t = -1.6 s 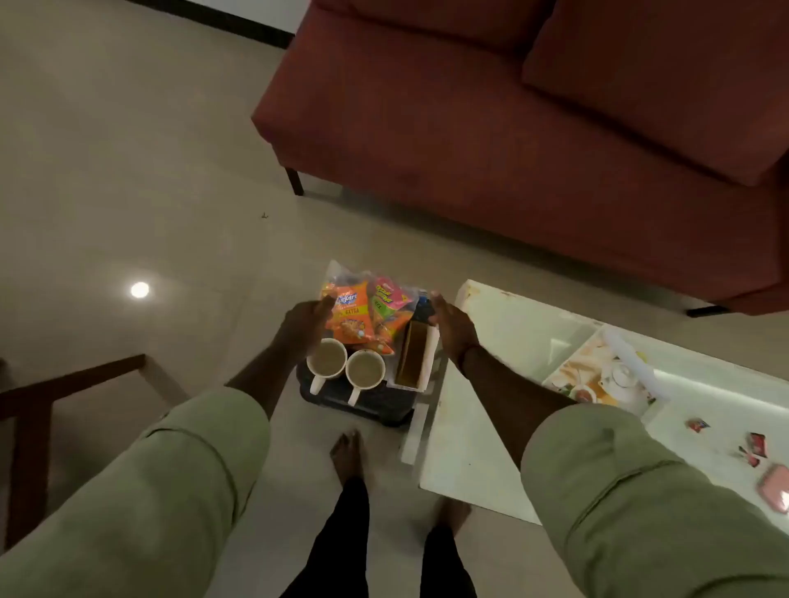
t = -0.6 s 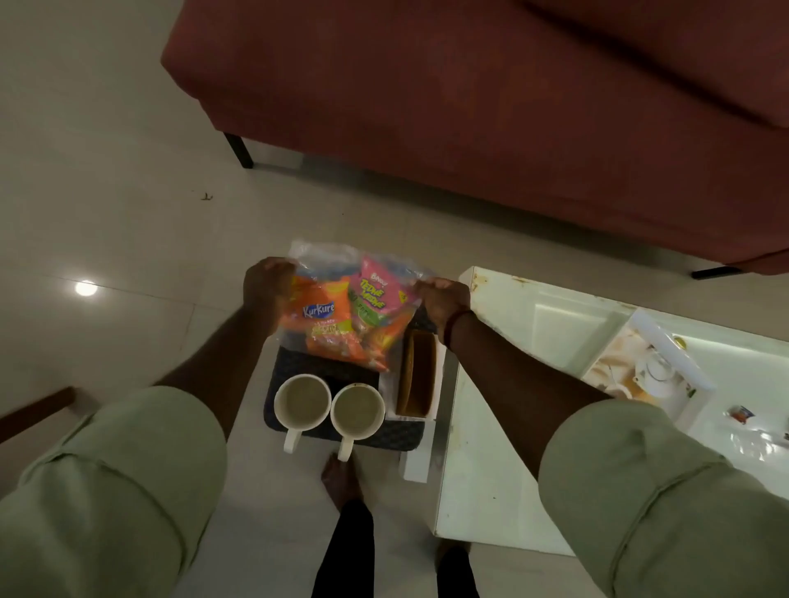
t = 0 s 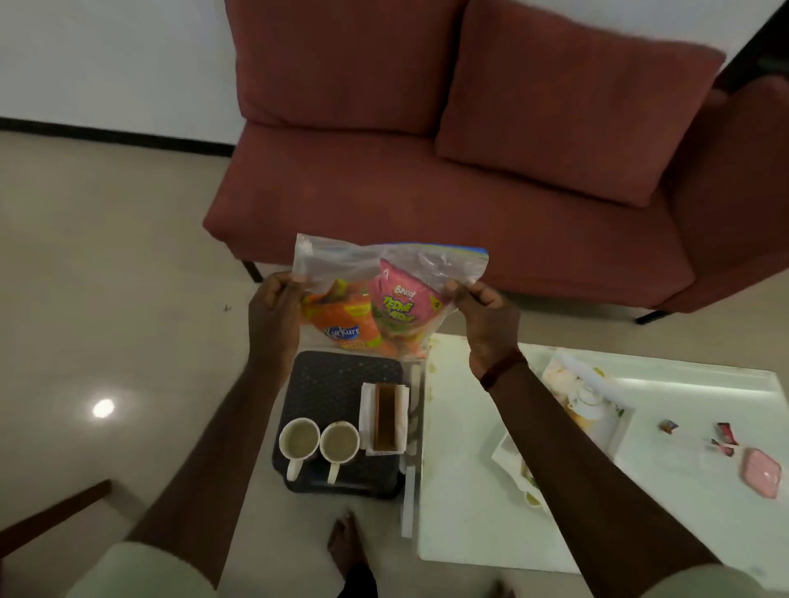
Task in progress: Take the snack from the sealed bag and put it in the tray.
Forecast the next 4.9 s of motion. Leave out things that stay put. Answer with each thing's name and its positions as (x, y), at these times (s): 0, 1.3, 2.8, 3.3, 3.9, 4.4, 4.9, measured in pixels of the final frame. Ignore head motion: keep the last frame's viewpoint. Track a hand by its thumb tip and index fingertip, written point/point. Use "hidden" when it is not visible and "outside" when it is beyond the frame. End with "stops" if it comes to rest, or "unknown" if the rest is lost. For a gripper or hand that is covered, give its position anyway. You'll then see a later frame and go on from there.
clear zip bag with blue seal: (382, 293) outside outside outside outside outside outside
pink Tedhe Medhe snack packet: (402, 302) outside outside outside outside outside hidden
orange Kurkure snack packet: (343, 323) outside hidden hidden hidden hidden hidden
left hand: (307, 280)/(308, 284) outside outside outside outside (729, 469)/(715, 460) (633, 501)/(627, 500)
right hand: (447, 288)/(449, 282) outside outside outside outside outside outside

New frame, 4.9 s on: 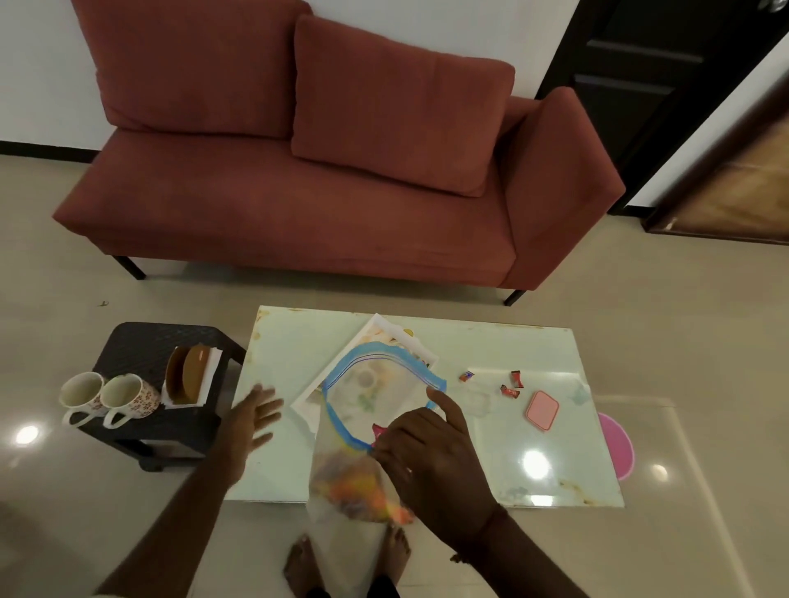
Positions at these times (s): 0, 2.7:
clear zip bag with blue seal: (364, 450) (404, 422)
left hand: (264, 384)/(282, 392) (317, 390)/(338, 392)
right hand: (380, 439)/(388, 451) (407, 400)/(401, 406)

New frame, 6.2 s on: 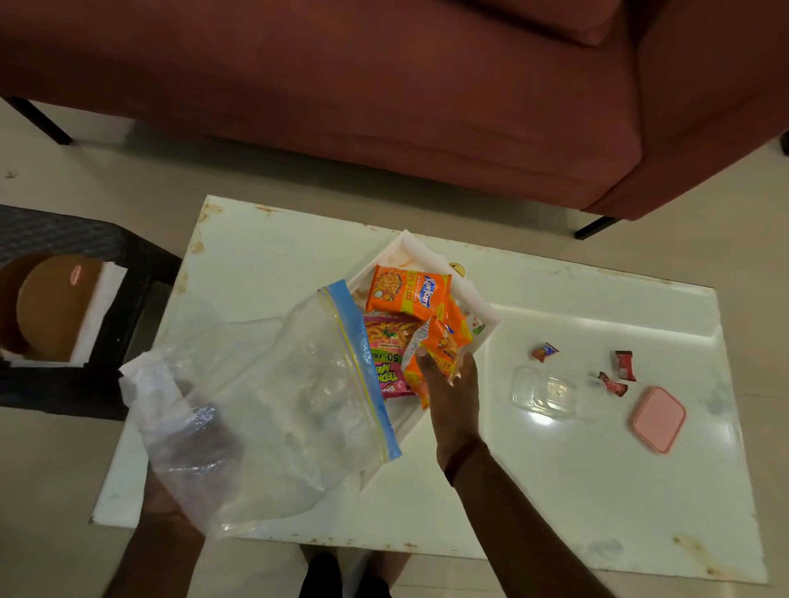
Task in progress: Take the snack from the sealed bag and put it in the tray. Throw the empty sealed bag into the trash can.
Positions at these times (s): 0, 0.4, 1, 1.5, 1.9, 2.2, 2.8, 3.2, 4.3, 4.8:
clear zip bag with blue seal: hidden hidden (476, 470) outside hidden hidden hidden outside outside (775, 485)

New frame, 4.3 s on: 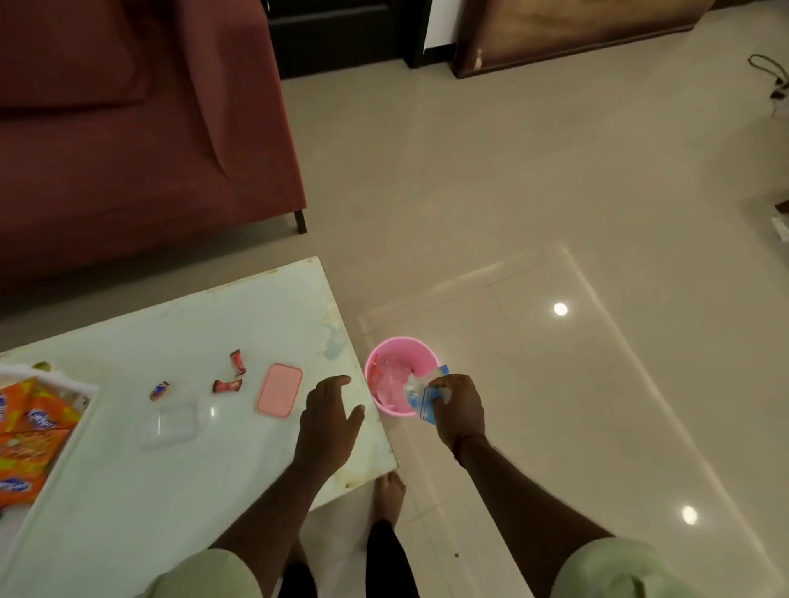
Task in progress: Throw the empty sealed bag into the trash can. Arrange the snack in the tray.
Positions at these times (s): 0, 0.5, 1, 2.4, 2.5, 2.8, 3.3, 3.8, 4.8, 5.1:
clear zip bag with blue seal: (427, 393) (415, 379) (393, 370) (393, 370) (393, 370) (393, 370) (393, 370) hidden hidden hidden
orange Kurkure snack packet: (33, 419) (33, 419) (33, 419) (33, 419) (33, 419) (33, 419) (33, 419) (33, 419) (29, 418) (32, 393)
left hand: (362, 406)/(349, 380) (381, 399)/(371, 378) (361, 395)/(351, 373) outside outside outside outside outside outside outside
right hand: (437, 399)/(429, 400) (414, 386)/(413, 364) (402, 399)/(412, 361) outside outside outside outside outside (46, 412)/(51, 415) (45, 377)/(47, 373)

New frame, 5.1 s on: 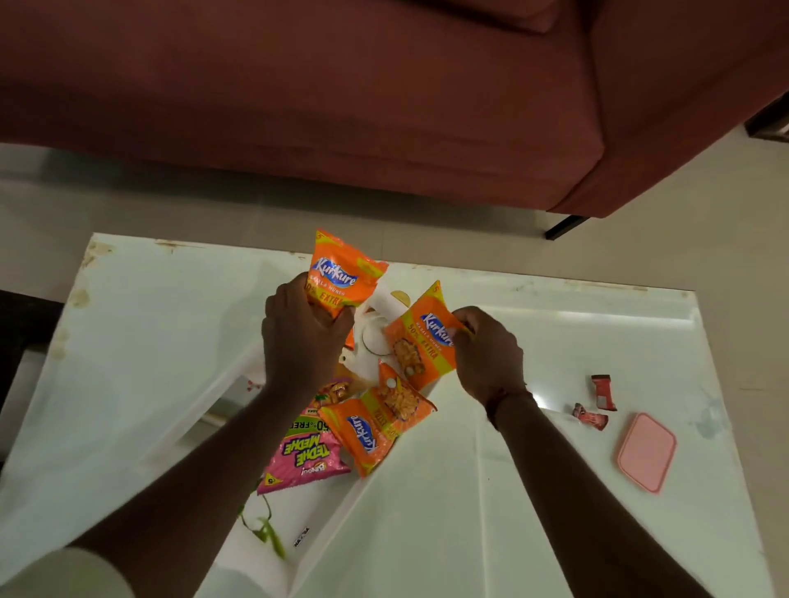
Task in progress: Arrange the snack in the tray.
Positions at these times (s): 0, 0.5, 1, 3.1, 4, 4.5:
pink Tedhe Medhe snack packet: (308, 441) (308, 441) (308, 441) (298, 444) (339, 315) (338, 317)
orange Kurkure snack packet: (338, 279) (369, 277) (370, 272) stops
orange Kurkure snack packet: (425, 337) (416, 316) (422, 319) (427, 308) stops
orange Kurkure snack packet: (376, 419) (376, 419) (376, 419) (365, 422) (412, 359) (402, 364)
left hand: (351, 307)/(310, 280) (380, 318)/(342, 271) (372, 331)/(354, 283) (275, 432)/(303, 404) (337, 331)/(316, 322) (348, 372)/(301, 328)
right hand: (457, 325)/(448, 320) (411, 354)/(415, 324) (388, 381)/(392, 358) (378, 381)/(374, 384) (427, 391)/(423, 382) (371, 421)/(404, 387)

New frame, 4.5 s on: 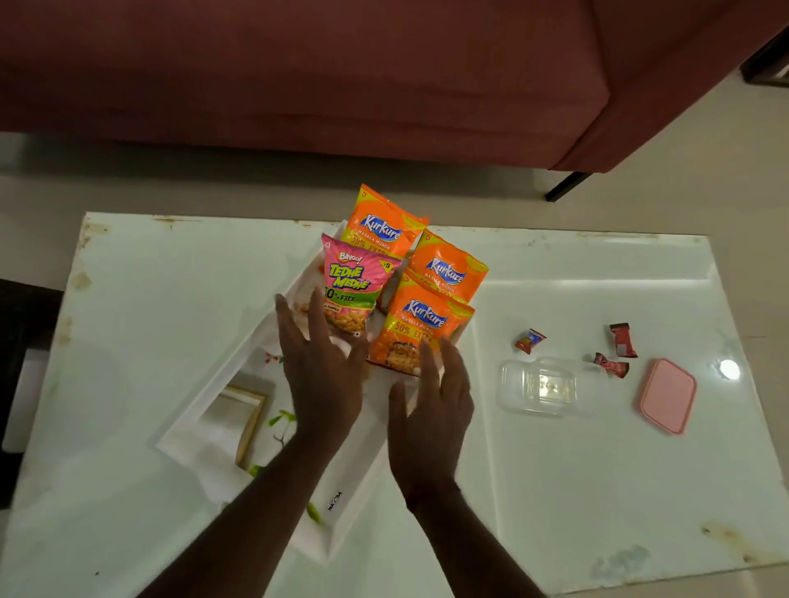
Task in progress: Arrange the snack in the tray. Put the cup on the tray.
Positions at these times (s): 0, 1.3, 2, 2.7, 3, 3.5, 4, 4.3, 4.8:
white patterned mug: hidden hidden outside outside outside outside outside outside (35, 510)
left hand: (369, 333)/(316, 292) (306, 424)/(295, 359) (133, 553)/(87, 481) outside outside outside outside outside outside
right hand: (396, 381)/(427, 344) (365, 434)/(408, 377) (221, 499)/(281, 408) outside outside outside outside outside outside

